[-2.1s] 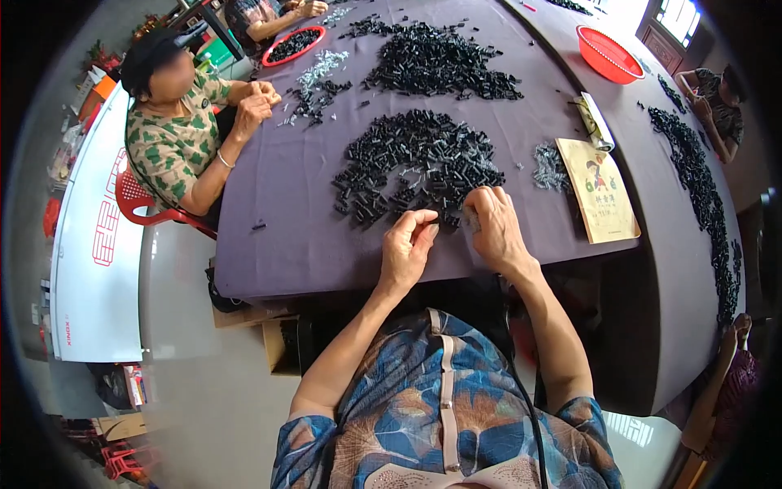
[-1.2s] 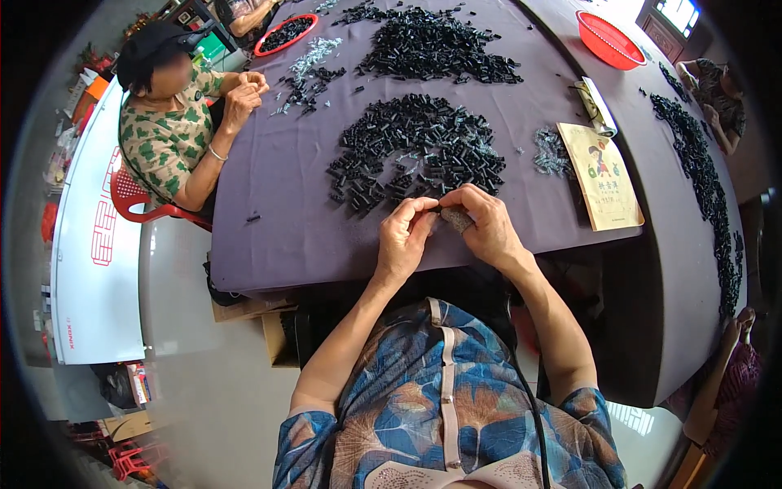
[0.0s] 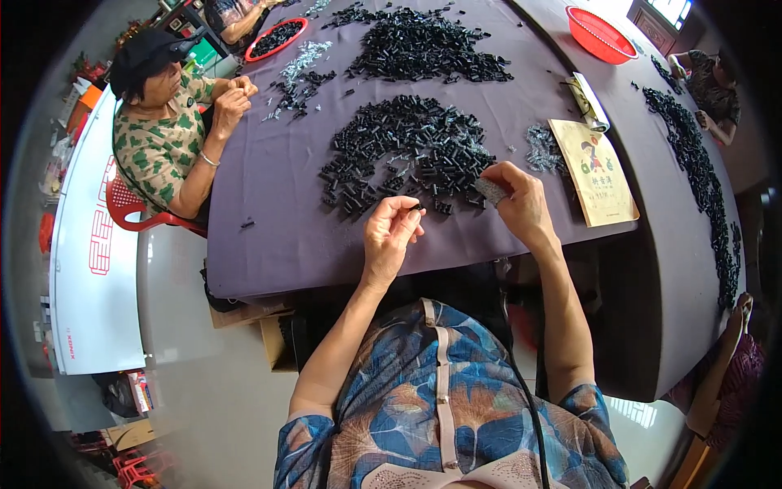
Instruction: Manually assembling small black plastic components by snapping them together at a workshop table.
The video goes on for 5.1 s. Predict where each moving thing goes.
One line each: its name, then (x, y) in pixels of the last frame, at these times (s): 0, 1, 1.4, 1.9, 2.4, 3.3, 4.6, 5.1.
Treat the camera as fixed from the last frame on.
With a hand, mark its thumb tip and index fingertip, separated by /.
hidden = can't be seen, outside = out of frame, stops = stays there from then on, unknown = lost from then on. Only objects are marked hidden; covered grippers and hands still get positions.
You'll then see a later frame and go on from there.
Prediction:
right hand: (495, 189)/(487, 173) (498, 206)/(487, 200) (494, 201)/(482, 187) (469, 192)/(460, 177) (442, 210)/(438, 199) (434, 215)/(434, 204) (426, 218)/(427, 213) (427, 220)/(426, 214)

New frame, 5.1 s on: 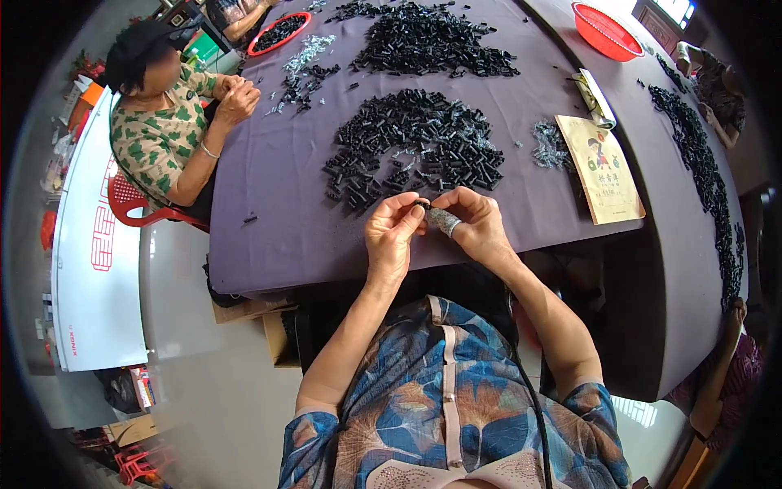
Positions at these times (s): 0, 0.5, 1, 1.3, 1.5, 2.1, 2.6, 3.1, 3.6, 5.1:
small black plastic component: (424, 204) (421, 202) (421, 204) (422, 207) (419, 207) (429, 216) (431, 218) (436, 222) (435, 218) hidden
right hand: (433, 215)/(432, 209) (428, 215)/(431, 209) (423, 221)/(428, 201) (423, 225)/(428, 204) (423, 227)/(429, 202) (418, 237)/(426, 208) (418, 237)/(428, 213) (422, 235)/(429, 215) (418, 236)/(424, 212) (472, 183)/(469, 175)

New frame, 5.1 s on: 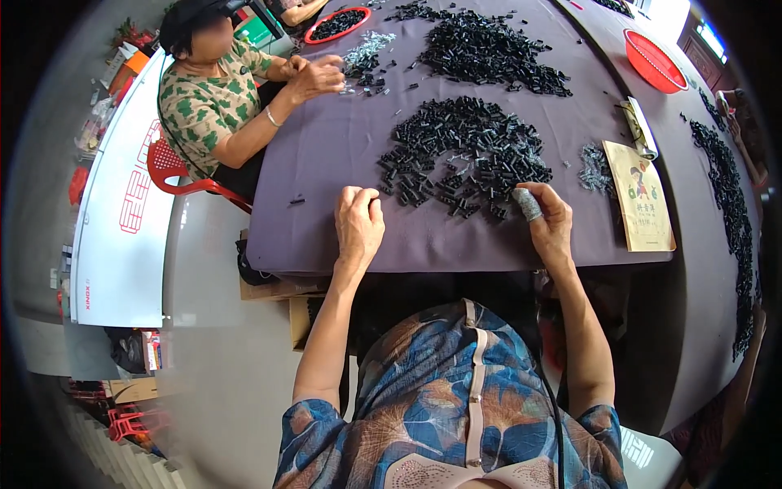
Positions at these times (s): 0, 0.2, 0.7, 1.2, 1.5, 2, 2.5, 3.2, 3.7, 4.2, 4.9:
left hand: (378, 201)/(375, 196) (379, 199)/(376, 192) (367, 202)/(372, 190) (381, 197)/(382, 186) (388, 197)/(384, 186) (393, 201)/(391, 192) (396, 205)/(394, 197) (394, 204)/(391, 198) (394, 200)/(390, 194) (402, 199)/(401, 189) (410, 174)/(408, 160)
right hand: (520, 195)/(518, 187) (527, 191)/(526, 183) (524, 193)/(524, 184) (524, 193)/(524, 185) (523, 194)/(522, 185) (523, 196)/(522, 186) (524, 194)/(523, 185) (524, 196)/(522, 186) (522, 198)/(521, 187) (518, 215)/(511, 195) (497, 234)/(487, 213)

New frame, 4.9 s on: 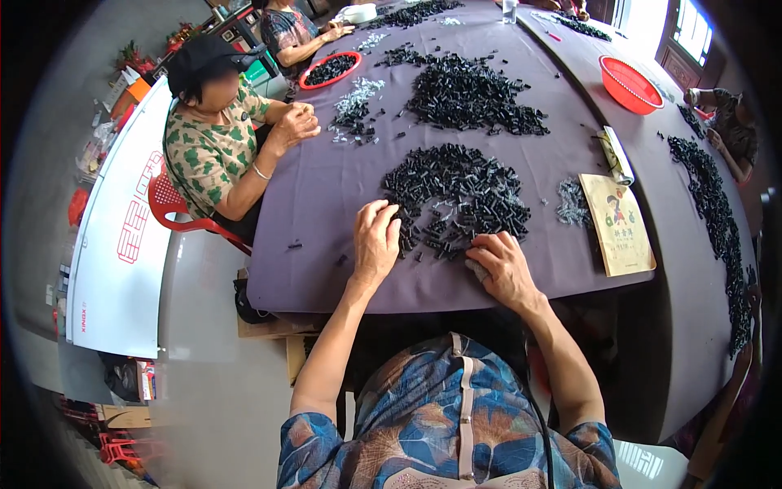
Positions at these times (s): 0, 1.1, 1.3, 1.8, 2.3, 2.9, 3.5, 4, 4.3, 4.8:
left hand: (399, 220)/(396, 207) (456, 217)/(459, 196) (436, 211)/(441, 193) (399, 214)/(394, 196) (391, 230)/(378, 205) (398, 248)/(397, 235) (396, 249)/(393, 239) (399, 244)/(397, 236) (397, 235)/(398, 221) (365, 251)/(373, 237)

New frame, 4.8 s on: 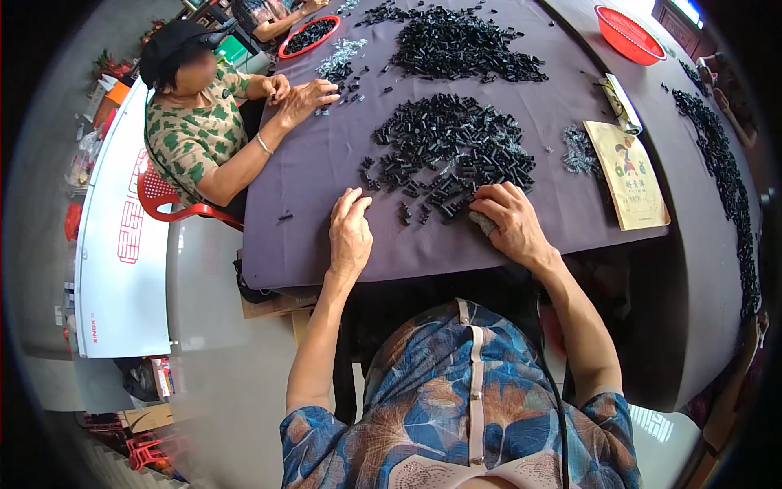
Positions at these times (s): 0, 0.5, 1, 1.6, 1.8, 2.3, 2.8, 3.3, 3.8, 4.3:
left hand: (360, 214)/(367, 198) (369, 197)/(374, 182) (379, 200)/(390, 175) (385, 208)/(402, 188) (383, 209)/(399, 192) (384, 206)/(402, 186) (377, 210)/(396, 189) (376, 220)/(394, 205) (381, 214)/(398, 198) (380, 215)/(397, 195)

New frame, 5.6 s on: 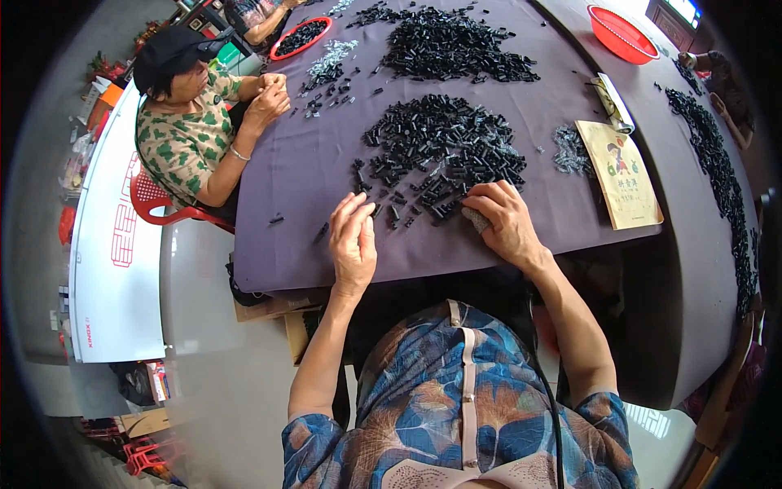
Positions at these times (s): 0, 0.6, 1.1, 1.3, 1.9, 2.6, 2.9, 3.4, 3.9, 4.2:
left hand: (367, 217)/(371, 205) (348, 220)/(350, 211) (343, 221)/(338, 213) (351, 218)/(345, 214) (355, 219)/(349, 215) (346, 222)/(343, 217) stops
right hand: (479, 221)/(467, 202) (486, 221)/(469, 200) (487, 222)/(469, 201) (487, 222)/(469, 200) (485, 221)/(468, 201) (485, 220)/(468, 200) (475, 218)/(465, 203) (476, 218)/(466, 203) (480, 216)/(470, 198) (506, 203)/(491, 180)

